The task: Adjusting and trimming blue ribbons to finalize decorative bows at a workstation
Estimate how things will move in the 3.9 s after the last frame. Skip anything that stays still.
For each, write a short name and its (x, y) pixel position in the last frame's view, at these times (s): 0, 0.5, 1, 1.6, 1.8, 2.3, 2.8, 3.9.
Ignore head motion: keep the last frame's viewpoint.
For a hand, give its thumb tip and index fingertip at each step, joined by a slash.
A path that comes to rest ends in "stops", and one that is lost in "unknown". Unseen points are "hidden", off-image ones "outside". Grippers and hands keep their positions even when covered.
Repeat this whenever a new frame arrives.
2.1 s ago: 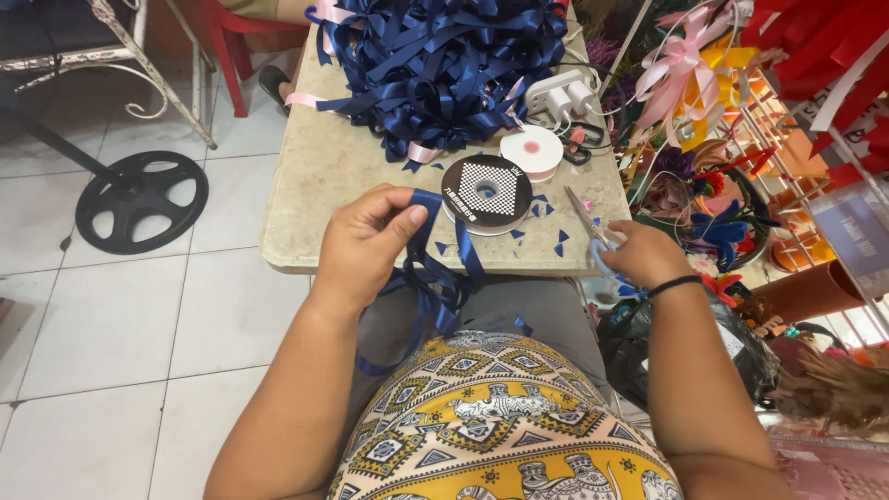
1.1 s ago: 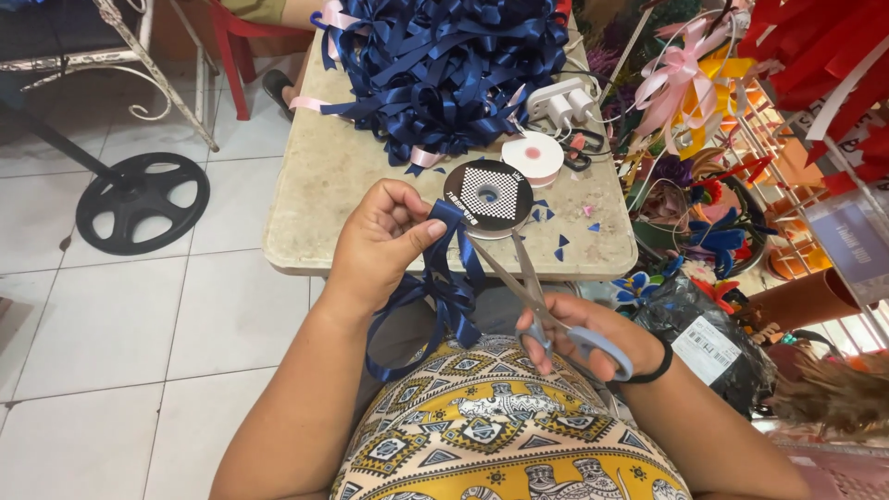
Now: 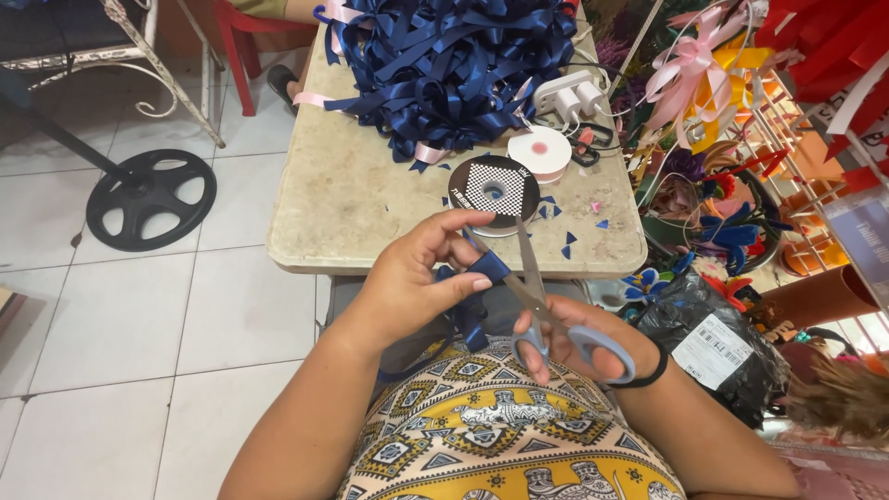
scissors with blue-gray handles: (543, 314) (543, 314) (578, 274) (595, 259) (598, 255) (617, 250) (622, 244) (604, 247)
navy blue ribbon bow: (463, 311) (463, 309) (468, 297) (487, 315) (488, 321) (494, 301) (498, 301) (493, 295)
left hand: (487, 283)/(483, 207) (477, 280)/(462, 189) (478, 247)/(474, 239) (522, 292)/(517, 278) (527, 296)/(522, 286) (535, 301)/(534, 279) (533, 296)/(534, 293) (531, 296)/(525, 287)
right hand: (624, 376)/(516, 325) (585, 367)/(526, 331) (569, 336)/(553, 278) (536, 305)/(562, 253) (533, 298)/(560, 253) (551, 281)/(582, 243) (559, 276)/(591, 241) (536, 285)/(567, 246)

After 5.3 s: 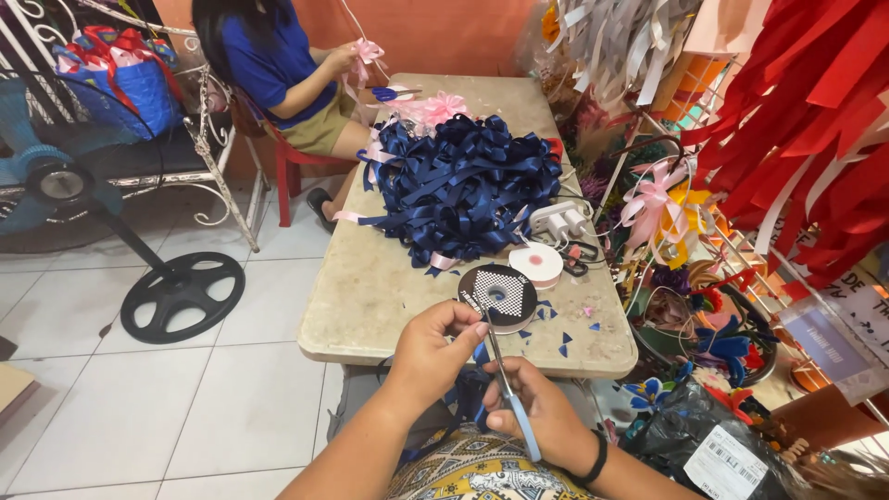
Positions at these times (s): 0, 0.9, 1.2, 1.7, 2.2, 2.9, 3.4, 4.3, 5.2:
scissors with blue-gray handles: (504, 383) (511, 392) (512, 390) (500, 394) (500, 401) (494, 401) (495, 403) (536, 331) (489, 304)
navy blue ribbon bow: (468, 393) (472, 405) (475, 402) (472, 414) (474, 423) (469, 420) (468, 421) (467, 404) (468, 391)
left hand: (483, 327)/(480, 330) (487, 341)/(485, 342) (490, 349)/(488, 343) (493, 373)/(491, 369) (490, 380)/(490, 377) (485, 379)/(485, 380) (476, 378)/(476, 377) (474, 363)/(471, 356) (467, 354)/(461, 324)
right hand: (487, 415)/(486, 368) (489, 423)/(493, 371) (485, 430)/(497, 366) (479, 447)/(487, 381) (478, 450)/(487, 388) (478, 459)/(484, 403) (477, 460)/(482, 411) (514, 363)/(541, 316) (462, 419)/(450, 389)

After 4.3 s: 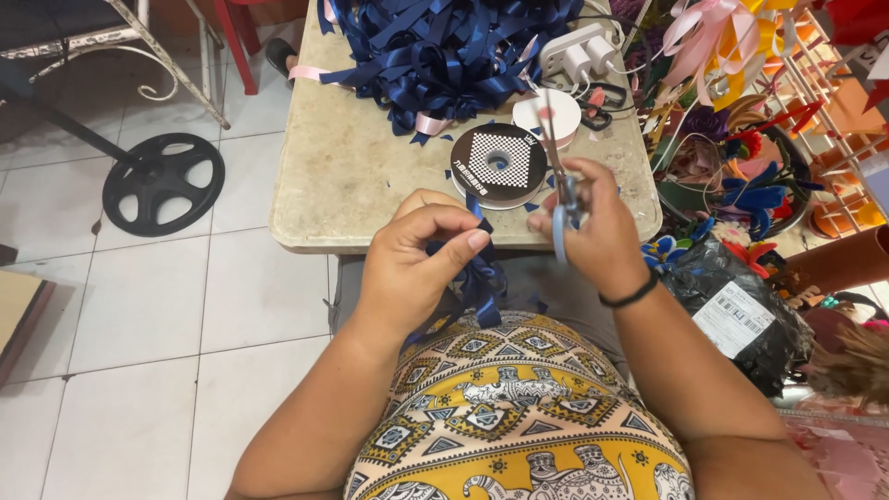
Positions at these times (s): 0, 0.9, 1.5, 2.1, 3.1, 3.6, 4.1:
scissors with blue-gray handles: (560, 187) (500, 157) stops
navy blue ribbon bow: (476, 283) (476, 266) (510, 213) (471, 232) (469, 276) (466, 271) (467, 253)
left hand: (483, 235)/(478, 226) (474, 224)/(463, 186) (428, 205)/(419, 179) (413, 208)/(394, 161) (474, 241)/(475, 182) (476, 234)/(482, 186) (453, 213)/(457, 208)
right hand: (529, 227)/(564, 168) (471, 295)/(456, 264) (575, 149)/(562, 149) (656, 153)/(659, 136) (481, 245)/(478, 247) (475, 261)/(472, 224) (518, 230)/(512, 197)

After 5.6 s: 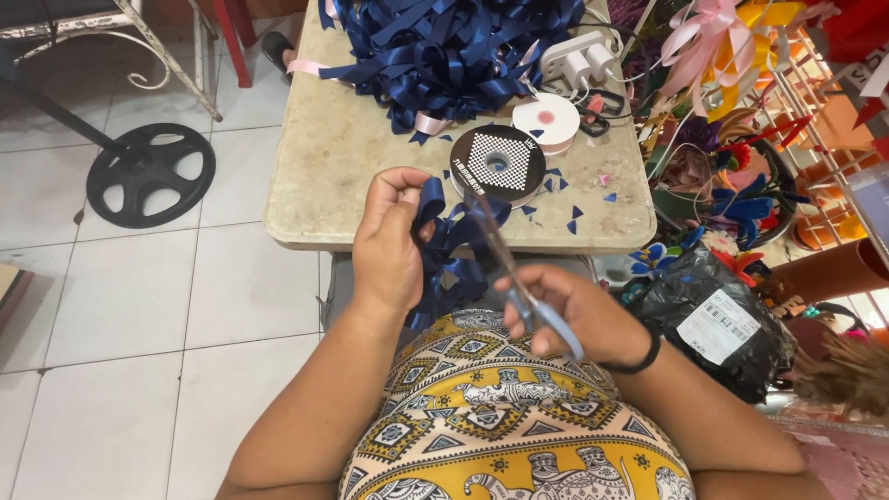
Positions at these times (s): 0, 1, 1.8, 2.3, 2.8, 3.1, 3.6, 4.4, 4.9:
scissors with blue-gray handles: (515, 281) (517, 280) (533, 293) (588, 232) (572, 225) (563, 252) (559, 268) (588, 220) (604, 219)
navy blue ribbon bow: (447, 260) (477, 259) (487, 272) (499, 284) (500, 279) (507, 288) (510, 296) (510, 281) (516, 274)
left hand: (412, 202)/(425, 182) (447, 223)/(452, 193) (469, 230)/(478, 257) (495, 235)/(507, 239) (477, 224)/(501, 229) (523, 280)/(525, 255) (545, 322)/(529, 305) (538, 283)/(523, 262) (536, 266)/(530, 261)
right hand: (529, 343)/(503, 278) (575, 335)/(493, 293) (588, 336)/(511, 312) (554, 298)/(554, 231) (532, 268)/(545, 226) (540, 286)/(544, 249) (533, 293)/(538, 258) (536, 271)/(555, 226) (546, 262)/(565, 217)

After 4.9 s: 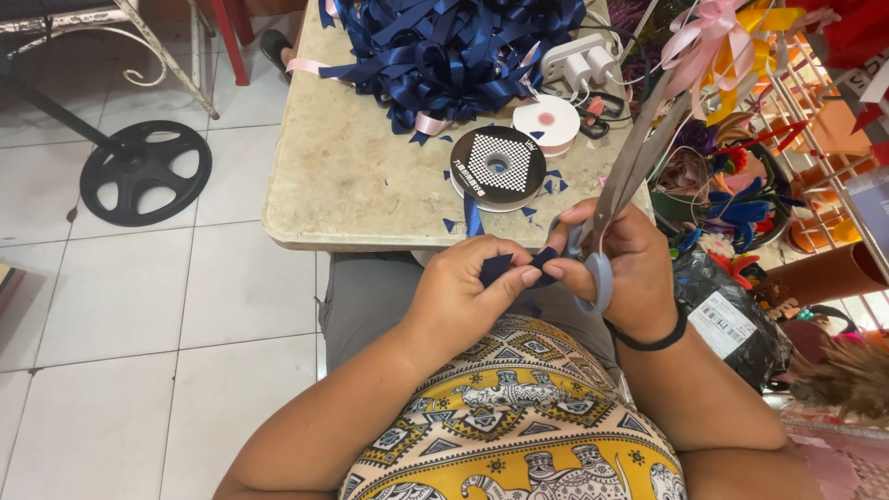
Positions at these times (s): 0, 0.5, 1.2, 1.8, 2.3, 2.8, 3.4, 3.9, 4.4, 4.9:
scissors with blue-gray handles: (601, 219) (610, 217) (613, 219) (599, 215) (516, 276) (520, 277) (517, 277) (518, 275) (514, 274) (604, 219)
navy blue ribbon bow: (514, 274) (517, 276) (525, 282) (522, 277) (481, 274) (483, 277) stops
left hand: (534, 266)/(528, 261) (535, 269)/(530, 267) (537, 262)/(533, 266) (526, 258)/(522, 265) (489, 228)/(488, 242) (499, 237)/(497, 247) (494, 233)/(493, 246) (491, 232)/(490, 247) (488, 232)/(487, 247) (517, 255)/(509, 201)
right hand: (543, 263)/(562, 218) (544, 260)/(565, 219) (545, 255)/(569, 218) (539, 265)/(562, 216) (498, 338)/(502, 264) (498, 340)/(501, 267) (499, 343)/(503, 274) (497, 342)/(501, 280) (495, 339)/(498, 284) (548, 280)/(565, 216)

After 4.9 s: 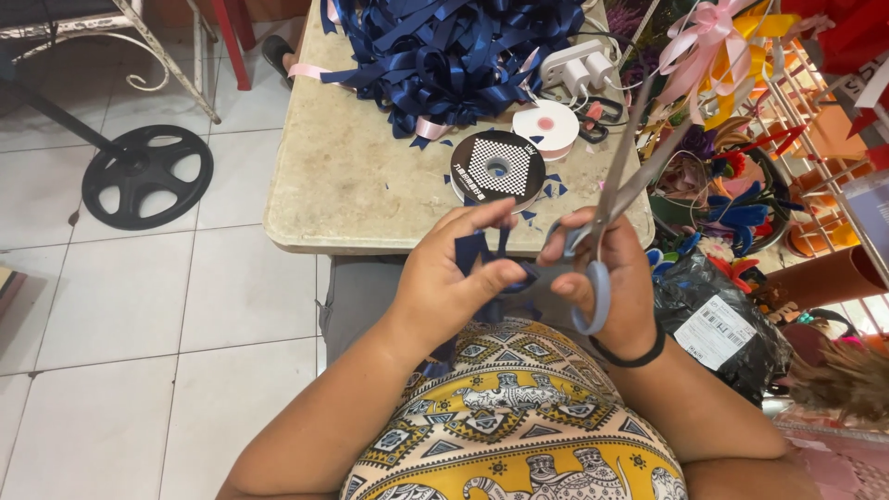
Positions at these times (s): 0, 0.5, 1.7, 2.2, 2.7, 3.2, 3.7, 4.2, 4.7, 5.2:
scissors with blue-gray handles: (601, 222) (528, 235) (577, 206) (601, 203) (589, 216) (601, 217) (607, 215) (610, 215) (611, 216) (532, 260)
navy blue ribbon bow: (486, 285) (486, 304) (528, 301) (527, 303) (527, 297) (532, 304) (532, 303) (534, 303) (535, 303) (496, 299)
left hand: (516, 258)/(508, 205) (462, 235)/(513, 205) (514, 268)/(514, 264) (518, 269)/(507, 270) (523, 264)/(519, 264) (539, 277)/(524, 251) (539, 270)/(527, 258) (531, 265)/(521, 269) (532, 266)/(525, 266) (496, 240)/(492, 250)
right hand: (547, 283)/(564, 220) (492, 274)/(511, 215) (528, 255)/(547, 206) (536, 263)/(563, 205) (531, 265)/(560, 208) (537, 258)/(561, 212) (536, 251)/(565, 207) (538, 252)/(565, 211) (540, 252)/(567, 212) (505, 327)/(515, 251)

